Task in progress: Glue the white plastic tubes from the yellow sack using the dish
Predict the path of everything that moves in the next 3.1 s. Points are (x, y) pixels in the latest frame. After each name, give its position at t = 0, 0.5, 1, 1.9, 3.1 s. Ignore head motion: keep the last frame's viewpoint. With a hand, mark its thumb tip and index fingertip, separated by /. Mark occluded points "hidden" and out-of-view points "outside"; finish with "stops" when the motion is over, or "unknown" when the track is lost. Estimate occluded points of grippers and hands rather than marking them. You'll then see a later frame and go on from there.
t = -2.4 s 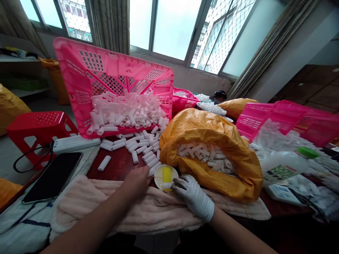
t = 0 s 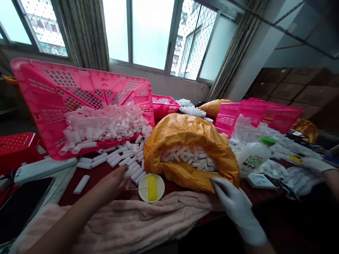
short white plastic tube: (130, 171) (136, 182) (136, 187) stops
left hand: (127, 176)/(128, 168) (131, 189)/(134, 188) (138, 191)/(134, 192) stops

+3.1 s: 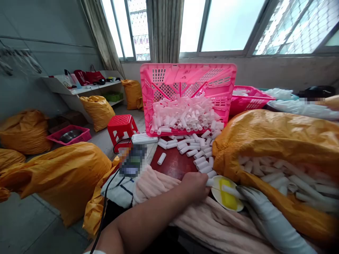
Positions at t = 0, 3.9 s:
short white plastic tube: (162, 159) (208, 182)

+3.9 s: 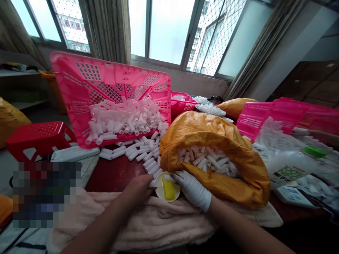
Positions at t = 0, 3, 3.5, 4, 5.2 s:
short white plastic tube: hidden (146, 159) (141, 164) (154, 178) (153, 181)
white plastic tube: hidden hidden hidden (170, 173) (166, 197)
left hand: (154, 187)/(152, 188) (143, 166)/(146, 169) (144, 167)/(146, 162) (153, 186)/(155, 182) (154, 186)/(151, 185)

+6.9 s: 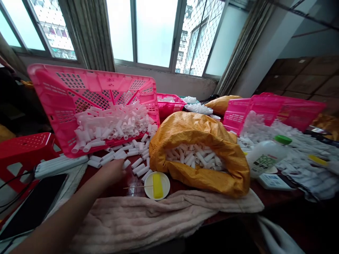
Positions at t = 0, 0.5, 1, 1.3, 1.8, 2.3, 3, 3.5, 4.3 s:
white plastic tube: hidden hidden hidden (173, 184) (174, 186) (174, 186) (168, 179) (159, 169) (157, 172)

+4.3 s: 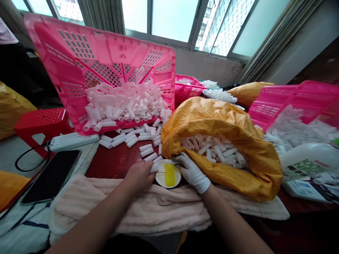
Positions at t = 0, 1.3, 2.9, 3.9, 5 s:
short white plastic tube: hidden hidden (146, 147) (150, 167) (149, 168)
left hand: (156, 171)/(151, 173) (154, 171)/(155, 166) (146, 161)/(151, 162) (152, 171)/(148, 172) (153, 171)/(148, 172)
right hand: (175, 164)/(171, 161) (183, 164)/(182, 157) (290, 223)/(281, 215) (177, 162)/(173, 160) (178, 167)/(172, 163)

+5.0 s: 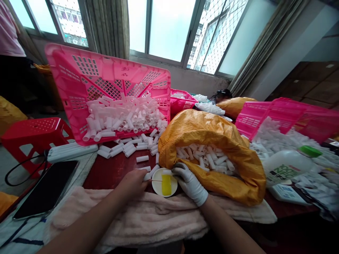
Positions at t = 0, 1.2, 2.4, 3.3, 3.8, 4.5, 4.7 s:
short white plastic tube: (148, 176) (161, 186) hidden hidden hidden hidden hidden
white plastic tube: (168, 172) (172, 184) hidden hidden hidden hidden hidden
short white plastic tube: (145, 169) (145, 169) (145, 169) (151, 176) stops
left hand: (152, 179)/(146, 181) (164, 192)/(159, 189) (155, 190)/(158, 187) (150, 181)/(147, 183) (152, 180)/(148, 182) (150, 183)/(149, 184) (150, 183)/(149, 183)
right hand: (175, 174)/(170, 170) (174, 187)/(169, 186) unknown

